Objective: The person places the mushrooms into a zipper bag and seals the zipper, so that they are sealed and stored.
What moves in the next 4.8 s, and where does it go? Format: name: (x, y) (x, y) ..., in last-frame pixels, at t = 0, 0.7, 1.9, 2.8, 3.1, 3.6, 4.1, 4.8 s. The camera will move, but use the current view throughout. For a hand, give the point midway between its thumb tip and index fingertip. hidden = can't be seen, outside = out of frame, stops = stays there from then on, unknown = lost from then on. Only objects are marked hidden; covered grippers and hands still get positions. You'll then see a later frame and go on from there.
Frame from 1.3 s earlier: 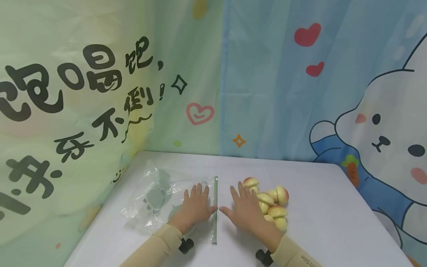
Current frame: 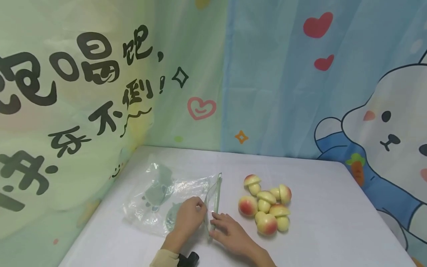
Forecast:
red-capped yellow toy mushroom: (248, 205) (248, 205) (247, 205) (245, 206) (244, 205) (235, 199) (214, 204) (210, 204)
left hand: (209, 204) (200, 199) (200, 197) (198, 196) (198, 196) (201, 197) (206, 199) (207, 199)
right hand: (216, 222) (216, 229) (253, 199) (248, 200) (246, 200) (237, 195) (219, 200) (212, 200)

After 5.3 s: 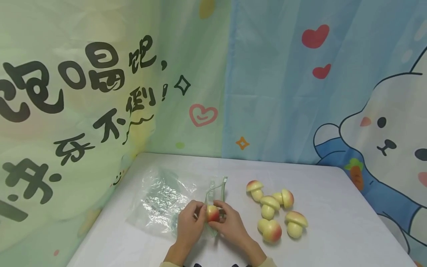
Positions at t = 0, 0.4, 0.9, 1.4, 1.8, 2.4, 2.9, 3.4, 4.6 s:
red-capped yellow toy mushroom: (270, 230) (270, 230) (270, 230) (270, 230) (270, 229) (263, 228) (248, 220) (227, 213) (213, 213)
right hand: (217, 209) (224, 210) (251, 212) (282, 222) (274, 224) (266, 223) (254, 216) (234, 210) (215, 208)

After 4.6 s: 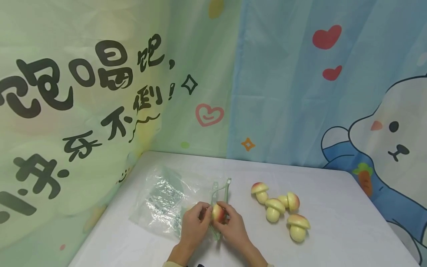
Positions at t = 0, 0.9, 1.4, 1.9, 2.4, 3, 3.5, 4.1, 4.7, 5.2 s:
red-capped yellow toy mushroom: (298, 227) (298, 227) (298, 227) (298, 227) (297, 226) (300, 226) (304, 221) (262, 215) (227, 212) (221, 211)
right hand: (220, 209) (238, 211) (266, 209) (308, 212) (307, 216) (304, 220) (307, 215) (264, 210) (231, 206) (223, 206)

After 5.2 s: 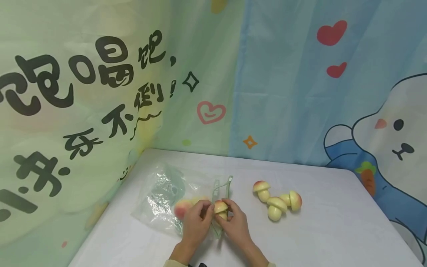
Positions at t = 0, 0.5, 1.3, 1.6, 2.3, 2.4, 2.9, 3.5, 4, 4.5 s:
red-capped yellow toy mushroom: (276, 208) (276, 208) (276, 208) (276, 208) (276, 207) (276, 207) (275, 207) (276, 208) (277, 208) (259, 206)
left hand: (218, 203) (217, 204) (217, 204) (217, 204) (218, 205) (218, 205) (214, 202) stops
right hand: (224, 205) (219, 207) (245, 199) (263, 200) (286, 202) (284, 201) (279, 203) (281, 204) (282, 205) (265, 203)

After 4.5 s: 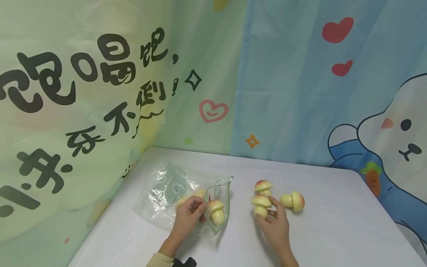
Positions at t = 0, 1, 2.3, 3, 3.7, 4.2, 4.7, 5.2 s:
red-capped yellow toy mushroom: (261, 206) (228, 214) (222, 218) stops
red-capped yellow toy mushroom: (292, 201) (292, 201) (292, 201) (292, 201) (292, 201) (287, 204) (268, 209) (239, 217)
left hand: (212, 203) (222, 209) stops
right hand: (267, 203) (234, 211) (267, 202) (303, 196) (298, 196) (293, 199) (274, 203) (245, 211)

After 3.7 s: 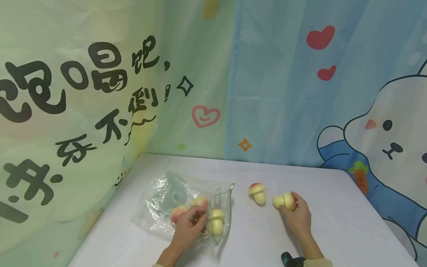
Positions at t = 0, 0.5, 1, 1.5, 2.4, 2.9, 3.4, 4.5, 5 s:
red-capped yellow toy mushroom: (285, 202) (280, 205) (262, 211) (233, 220) (215, 220) (213, 222) stops
right hand: (290, 197) (286, 200) (268, 204) (239, 214) (218, 215) (223, 210) (258, 187) (261, 189) (258, 194)

